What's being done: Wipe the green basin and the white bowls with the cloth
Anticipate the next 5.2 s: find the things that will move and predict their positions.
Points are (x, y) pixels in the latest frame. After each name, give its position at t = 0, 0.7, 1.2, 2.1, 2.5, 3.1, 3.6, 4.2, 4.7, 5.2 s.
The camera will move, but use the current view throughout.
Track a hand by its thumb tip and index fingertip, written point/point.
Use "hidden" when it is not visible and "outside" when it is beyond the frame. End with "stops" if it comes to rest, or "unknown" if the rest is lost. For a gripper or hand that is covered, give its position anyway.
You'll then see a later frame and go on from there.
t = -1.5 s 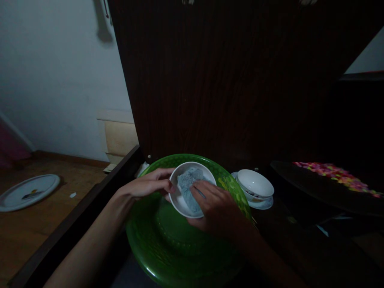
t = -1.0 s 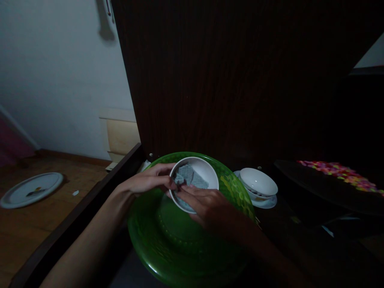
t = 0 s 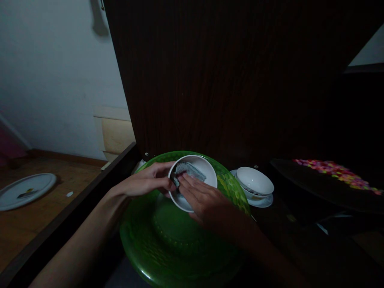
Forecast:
white bowl with fish pattern: (193, 183) (192, 181) (191, 178) (190, 177) (192, 181) (189, 177) (190, 179) (188, 176) (187, 176) (190, 182)
light blue cloth: (190, 174) (190, 177) (190, 171) (190, 171) (185, 176) (185, 171) (183, 184) (186, 177) (187, 172) (191, 172)
left hand: (177, 189)/(190, 175) (176, 187)/(190, 168) (177, 185)/(190, 168) (174, 184)/(188, 167) (174, 184)/(184, 178) (174, 182)/(184, 172) (175, 182)/(182, 176) (176, 179)/(184, 171) (175, 178)/(182, 168) (176, 186)/(189, 171)
right hand: (187, 205)/(177, 186) (190, 202)/(190, 188) (191, 200)/(182, 178) (189, 199)/(188, 174) (185, 203)/(173, 188) (187, 198)/(185, 173) (184, 201)/(175, 190) (186, 196)/(185, 170) (187, 195)/(182, 175) (190, 199)/(179, 179)

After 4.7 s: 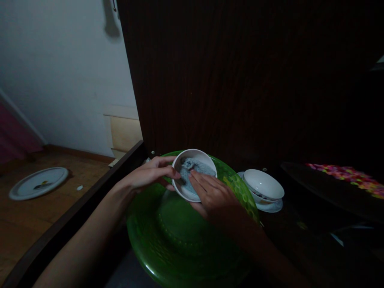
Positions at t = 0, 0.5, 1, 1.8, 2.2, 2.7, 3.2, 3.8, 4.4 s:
white bowl with fish pattern: (194, 175) (197, 181) (196, 178) (197, 177) (200, 182) (200, 179) (199, 179) (202, 179) (200, 173)
light blue cloth: (193, 172) (197, 172) (192, 180) (194, 176) (197, 175) (197, 181) (202, 174) (201, 171) (198, 178)
left hand: (182, 177)/(189, 167) (183, 185)/(195, 171) (180, 180)/(190, 173) (184, 178)/(192, 170) (187, 187)/(199, 169) (184, 184)/(195, 169) (185, 185)/(198, 169) (187, 187)/(199, 170) (186, 178)/(193, 169)
right hand: (194, 195)/(189, 175) (196, 199)/(185, 178) (199, 201)/(189, 197) (198, 199)/(188, 185) (194, 205)/(186, 177) (193, 204)/(185, 191) (198, 200)/(195, 175) (199, 203)/(181, 179) (197, 195)/(193, 193)

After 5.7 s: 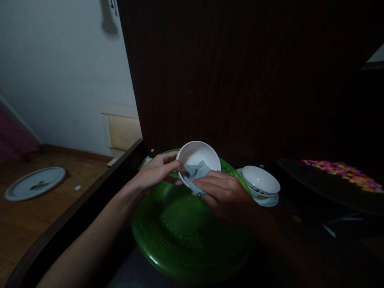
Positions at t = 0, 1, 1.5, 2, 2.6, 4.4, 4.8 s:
white bowl with fish pattern: (198, 166) (207, 169) (199, 166) (200, 158) (206, 169) (210, 174) (196, 167)
light blue cloth: (197, 175) (201, 185) (210, 174) (211, 161) (215, 172) hidden (202, 174)
left hand: (187, 169)/(191, 161) (193, 172)/(196, 171) (186, 171)/(195, 155) (195, 167)/(193, 143) (197, 178)/(206, 160) (207, 189)/(205, 162) (182, 174)/(192, 154)
right hand: (198, 192)/(189, 185) (189, 210)/(205, 200) (208, 194)/(209, 187) (207, 166)/(222, 156) (216, 164)/(222, 168) unknown

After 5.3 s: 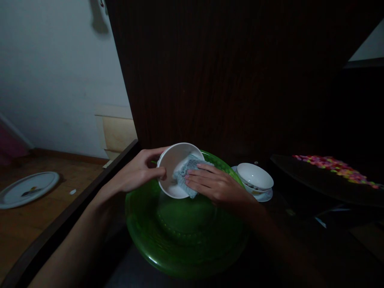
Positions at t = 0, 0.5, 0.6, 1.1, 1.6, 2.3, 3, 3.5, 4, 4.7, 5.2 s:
white bowl with fish pattern: (181, 170) (194, 150) (193, 151) (186, 160) (188, 155) (190, 159) (185, 160) (195, 150) (190, 159) (185, 162) (194, 154)
light blue cloth: (190, 174) (199, 165) (199, 164) (192, 170) (197, 167) (191, 173) (193, 173) (193, 169) (187, 175) (193, 172) (189, 174)
left hand: (169, 174)/(180, 158) (187, 169)/(183, 144) (189, 170)/(184, 143) (171, 169)/(182, 148) (181, 160)/(180, 149) (180, 169)/(188, 152) (169, 156)/(177, 153) (189, 165)/(183, 147) (179, 163)/(186, 158) unknown
right hand: (198, 185)/(186, 186) (200, 180)/(189, 177) (198, 180)/(187, 176) (200, 183)/(186, 182) (201, 181)/(188, 178) (199, 184)/(183, 181) (204, 182)/(190, 183) (199, 183)/(184, 179) (195, 188)/(180, 185) (202, 185)/(191, 185) (194, 187)/(179, 185)

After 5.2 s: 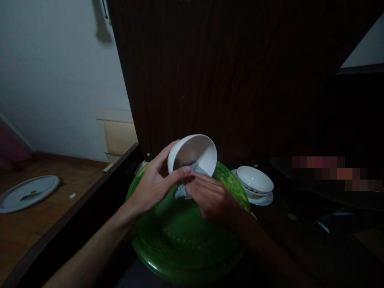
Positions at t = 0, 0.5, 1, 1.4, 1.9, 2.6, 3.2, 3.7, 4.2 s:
white bowl with fish pattern: (193, 158) (182, 168) (192, 155) (190, 159) (183, 167) (188, 161) (187, 162) (185, 164) (188, 159)
light blue cloth: (188, 178) (191, 177) (196, 172) (188, 178) (193, 176) (188, 177) (196, 179) (189, 177) (194, 174)
left hand: (192, 167)/(184, 143) (171, 167)/(177, 165) (181, 163)/(179, 147) (181, 168)/(181, 150) (168, 167)/(176, 160) (182, 173)/(183, 154) (179, 167)/(181, 154) (177, 173)/(181, 157) (183, 166)/(181, 152)
right hand: (193, 190)/(179, 188) (205, 185)/(189, 188) (202, 184)/(191, 182) (193, 192)/(182, 188) (206, 184)/(191, 188) (199, 189)/(182, 189) (206, 185)/(192, 187) (203, 185)/(185, 187) (206, 182)/(189, 183)

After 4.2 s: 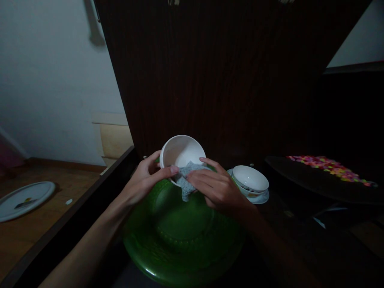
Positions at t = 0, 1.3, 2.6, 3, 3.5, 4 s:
white bowl with fish pattern: (183, 161) (183, 164) (173, 177) (168, 177) (175, 173) (193, 178)
light blue cloth: (190, 176) (182, 183) (182, 188) (191, 176) (193, 182) (215, 164)
left hand: (177, 168)/(176, 154) (179, 171)/(178, 153) (159, 178)/(171, 168) (158, 165)/(169, 170) (166, 162)/(178, 166) (177, 169)/(184, 164)
right hand: (202, 183)/(185, 185) (195, 191)/(177, 188) (198, 190)/(181, 197) (213, 174)/(196, 175) (198, 185)/(189, 180) (213, 161)/(209, 168)

